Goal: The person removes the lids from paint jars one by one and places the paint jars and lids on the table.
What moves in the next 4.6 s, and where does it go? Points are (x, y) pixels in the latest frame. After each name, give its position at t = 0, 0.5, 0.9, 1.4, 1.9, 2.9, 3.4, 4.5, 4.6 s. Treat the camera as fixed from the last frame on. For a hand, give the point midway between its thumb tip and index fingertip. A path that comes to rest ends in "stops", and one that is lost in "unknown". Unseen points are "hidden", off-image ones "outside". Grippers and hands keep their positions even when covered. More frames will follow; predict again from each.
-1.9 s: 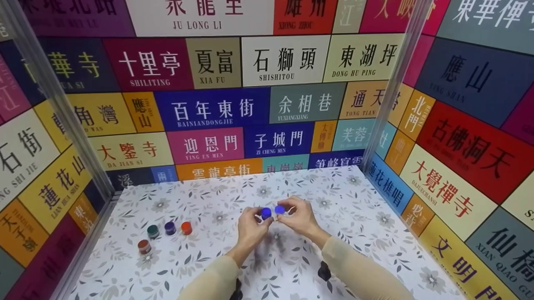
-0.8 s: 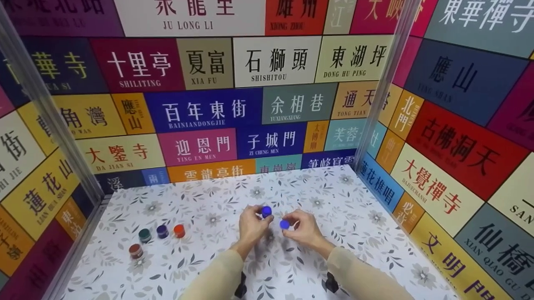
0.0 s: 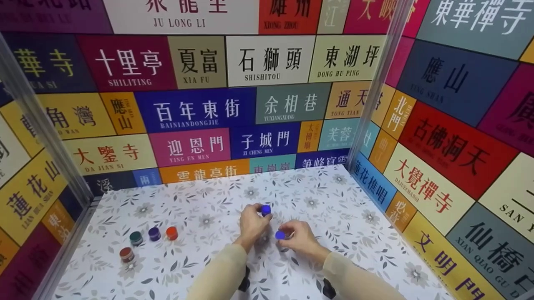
blue paint jar: (265, 211) (267, 214) (268, 216) (270, 219) stops
left hand: (274, 208) (275, 212) (277, 215) (277, 217) (277, 219) (273, 219) (271, 220) (255, 218) (252, 217)
right hand: (284, 232) (284, 236) (284, 238) (284, 239) (283, 240) (283, 239) (282, 229) (273, 225) (271, 225)

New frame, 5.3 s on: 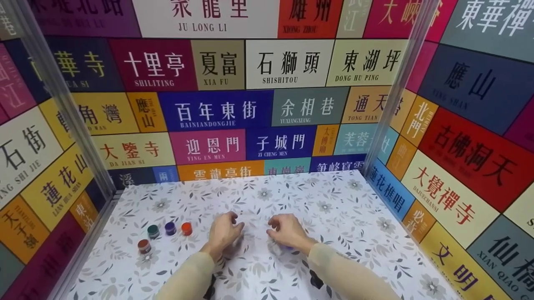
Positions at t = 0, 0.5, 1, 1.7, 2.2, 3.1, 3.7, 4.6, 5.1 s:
left hand: (246, 216) (235, 218) (225, 223) (212, 226) (205, 228) (193, 230) stops
right hand: (274, 224) (268, 223) (260, 222) (246, 224) (241, 225) (235, 227) (229, 229) stops

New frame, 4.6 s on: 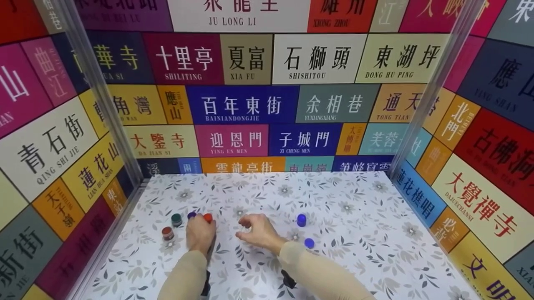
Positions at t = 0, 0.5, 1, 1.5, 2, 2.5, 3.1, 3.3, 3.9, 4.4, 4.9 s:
orange paint jar: (208, 220) (208, 220) (216, 218) (221, 217) (228, 218) (236, 219) (243, 220) (245, 220) (249, 220) stops
orange jar lid: (208, 217) (208, 217) (216, 214) (221, 213) (229, 215) (237, 214) (244, 216) (246, 217) (250, 217) stops
left hand: (215, 218) (216, 217) (224, 214) (230, 213) (238, 214) (247, 214) (251, 215) (253, 217) (258, 217) stops
right hand: (243, 225) (246, 224) (250, 219) (250, 218) (248, 215) (248, 213) (250, 213) stops

